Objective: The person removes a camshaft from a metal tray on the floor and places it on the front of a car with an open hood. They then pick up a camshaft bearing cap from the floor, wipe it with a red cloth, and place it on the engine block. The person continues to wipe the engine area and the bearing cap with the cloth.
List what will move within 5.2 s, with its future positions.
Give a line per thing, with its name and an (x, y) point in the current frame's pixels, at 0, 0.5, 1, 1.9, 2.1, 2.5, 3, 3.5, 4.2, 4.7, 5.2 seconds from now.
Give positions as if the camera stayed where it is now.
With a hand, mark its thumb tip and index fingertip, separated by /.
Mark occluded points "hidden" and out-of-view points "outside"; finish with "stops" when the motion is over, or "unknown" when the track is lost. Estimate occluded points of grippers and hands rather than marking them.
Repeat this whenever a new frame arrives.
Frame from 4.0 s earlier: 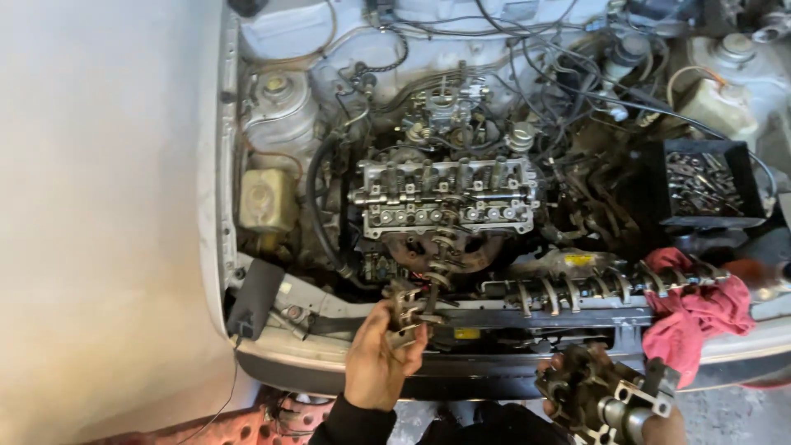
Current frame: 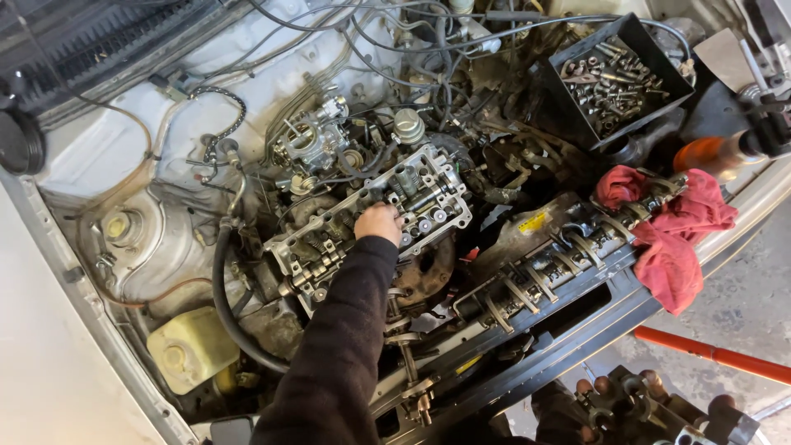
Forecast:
large aluminum camshaft bearing cap: hidden hidden outside (529, 399) (465, 354) (448, 379) (443, 387) (419, 372) (430, 241) (474, 278) (496, 338)
bunch of small bearing caps: hidden hidden (617, 405) (477, 400) (501, 402) (501, 410) (500, 418) (527, 400) (570, 394) (544, 342) (553, 362)
left hand: (401, 216)/(395, 216) (404, 218)/(380, 191) (405, 223)/(385, 200) outside/(501, 406) (415, 392)/(440, 358) (389, 366)/(431, 364) (383, 374)/(433, 374) (364, 356)/(408, 354) (393, 230)/(419, 253) (427, 258)/(457, 270) (477, 394)/(441, 314)

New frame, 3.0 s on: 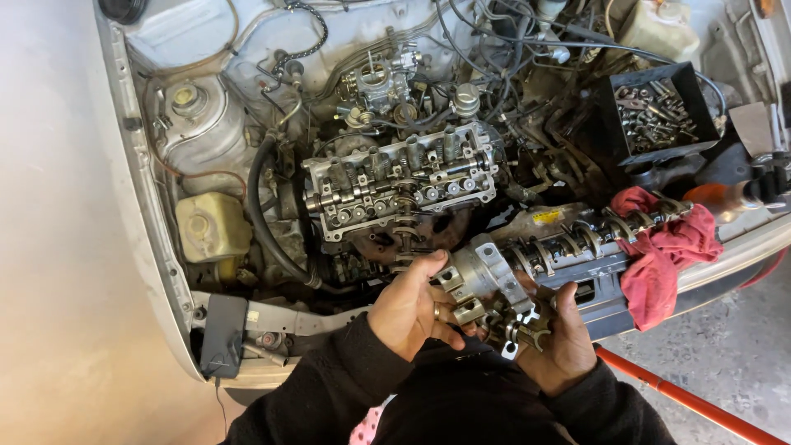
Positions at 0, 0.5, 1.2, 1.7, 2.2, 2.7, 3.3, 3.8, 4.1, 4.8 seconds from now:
large aluminum camshaft bearing cap: (482, 282) (458, 271) (480, 187) (520, 216) (544, 247) (537, 244) (530, 246) (511, 281) (506, 267) (528, 232)
bunch of small bearing caps: (514, 330) (536, 329) (576, 332) (561, 290) (562, 312) (556, 310) (557, 304) (553, 313) (545, 320) (541, 311)
left hand: (436, 254)/(471, 276) (419, 241)/(449, 259) (454, 165)/(464, 197) (488, 185)/(503, 210) (523, 279)/(497, 222) (537, 281)/(502, 246) (528, 287)/(497, 247) (470, 266)/(485, 267) (467, 245)/(487, 249) (520, 254)/(499, 211)
right hand: (576, 285)/(503, 275) (602, 298)/(535, 285) (644, 309)/(573, 291) (593, 279)/(569, 258) (589, 297)/(557, 278) (584, 294)/(553, 277) (581, 291)/(553, 273) (570, 298)/(546, 276) (561, 301)/(540, 284) (562, 286)/(538, 273)

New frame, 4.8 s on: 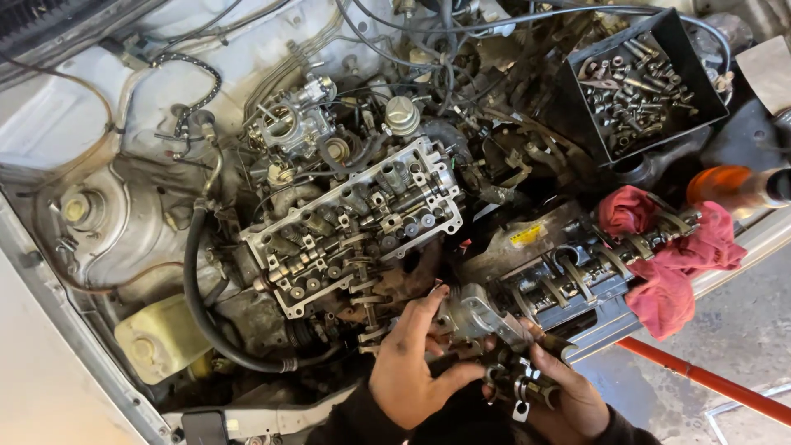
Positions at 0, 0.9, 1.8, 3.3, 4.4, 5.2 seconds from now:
large aluminum camshaft bearing cap: (476, 316) (469, 320) (414, 369) outside outside outside
bunch of small bearing caps: (519, 377) (519, 383) (557, 385) (527, 405) (297, 378) (268, 378)
left hand: (467, 357)/(439, 286) (478, 361)/(433, 290) (356, 392)/(455, 352) outside outside outside
right hand: (539, 348)/(513, 320) (533, 351)/(510, 324) (587, 380)/(561, 343) (512, 419)/(483, 389) (238, 411)/(233, 400) (218, 444)/(223, 410)

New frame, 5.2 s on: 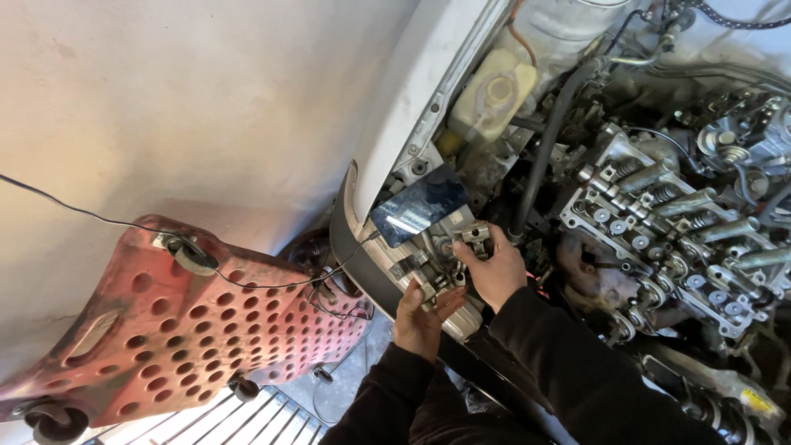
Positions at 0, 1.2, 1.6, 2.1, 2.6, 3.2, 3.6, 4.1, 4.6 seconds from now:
large aluminum camshaft bearing cap: (426, 277) (415, 274) (389, 297) (504, 401) outside outside outside outside outside
bunch of small bearing caps: (470, 242) (461, 248) (448, 260) (448, 260) hidden hidden hidden hidden hidden
left hand: (416, 290)/(425, 274) (412, 289)/(425, 273) (387, 341)/(400, 315) unknown
right hand: (456, 245)/(470, 228) (446, 258)/(484, 224) (584, 411)/(614, 380) outside outside outside outside outside outside

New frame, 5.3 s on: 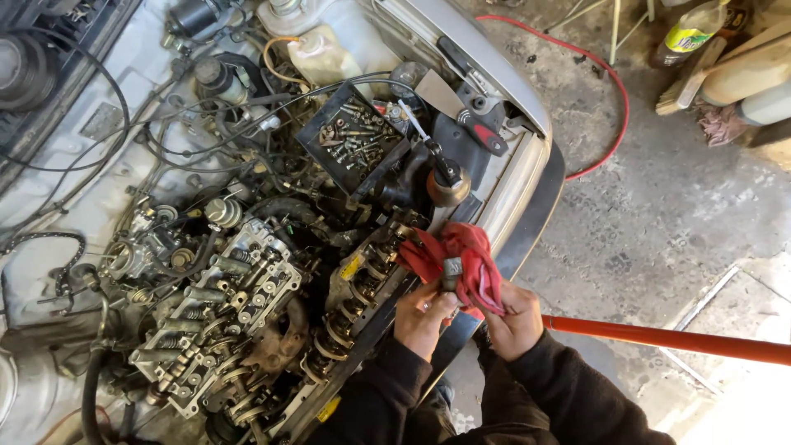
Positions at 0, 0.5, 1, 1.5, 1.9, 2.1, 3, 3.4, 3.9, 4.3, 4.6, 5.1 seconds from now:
large aluminum camshaft bearing cap: (451, 277) (447, 283) (431, 263) (390, 292) (364, 320) (284, 338) (172, 324) (240, 255) (259, 259) stops
red cloth: (467, 266) (459, 262) (464, 264) (469, 245) (476, 249) (488, 251) (508, 250) (532, 260) (537, 263) (536, 262) (534, 260) (527, 262)
left hand: (456, 298)/(460, 291) (451, 301)/(456, 295) (429, 281)/(449, 276) (350, 309)/(405, 262) (322, 348)/(377, 296) (298, 364)/(253, 296) (190, 341)/(143, 309) (248, 275)/(222, 236) (265, 276)/(238, 239) stops
right hand: (480, 300)/(470, 289) (480, 305)/(469, 283) (472, 300)/(467, 283) (470, 289)/(471, 264) (456, 315)/(476, 270) (463, 310)/(497, 265) (464, 307)/(492, 283) (495, 317)/(524, 299) (507, 321)/(535, 299) (505, 320)/(534, 298) (502, 319)/(534, 299) (491, 316)/(524, 289)

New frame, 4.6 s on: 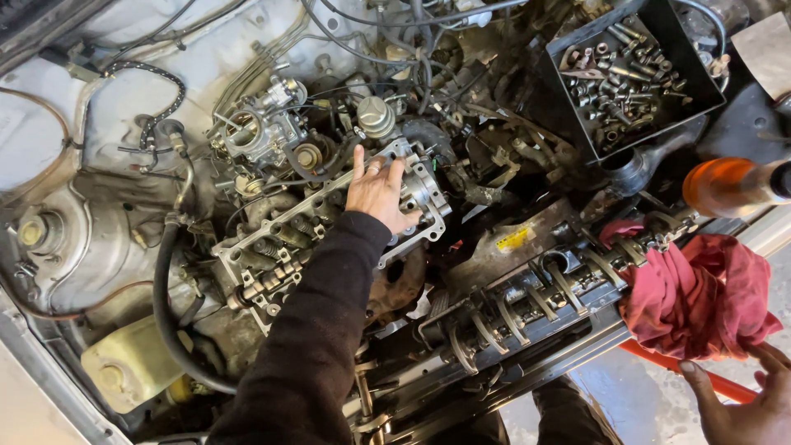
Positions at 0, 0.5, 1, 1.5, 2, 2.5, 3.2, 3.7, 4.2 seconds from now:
large aluminum camshaft bearing cap: (418, 194) (420, 190) (419, 173) stops
red cloth: (697, 297) (696, 298) (692, 287) (744, 296) (696, 286) (677, 280) (695, 277) (708, 264) (713, 268)
left hand: (418, 215)/(397, 159) (420, 216)/(401, 156) (716, 391)/(733, 366) (761, 344)/(755, 329) (738, 361)/(763, 335) (728, 363)/(720, 346) (737, 334)/(787, 302) (757, 320)/outside (780, 370)/outside
right hand: (686, 369)/(751, 366) (687, 365)/(758, 355) (729, 315)/(724, 301) (780, 341)/(756, 321) (733, 294)/(710, 274) (695, 278)/(676, 266) (700, 267)/(681, 250) (713, 263)/(694, 249) (712, 256)/(688, 239)

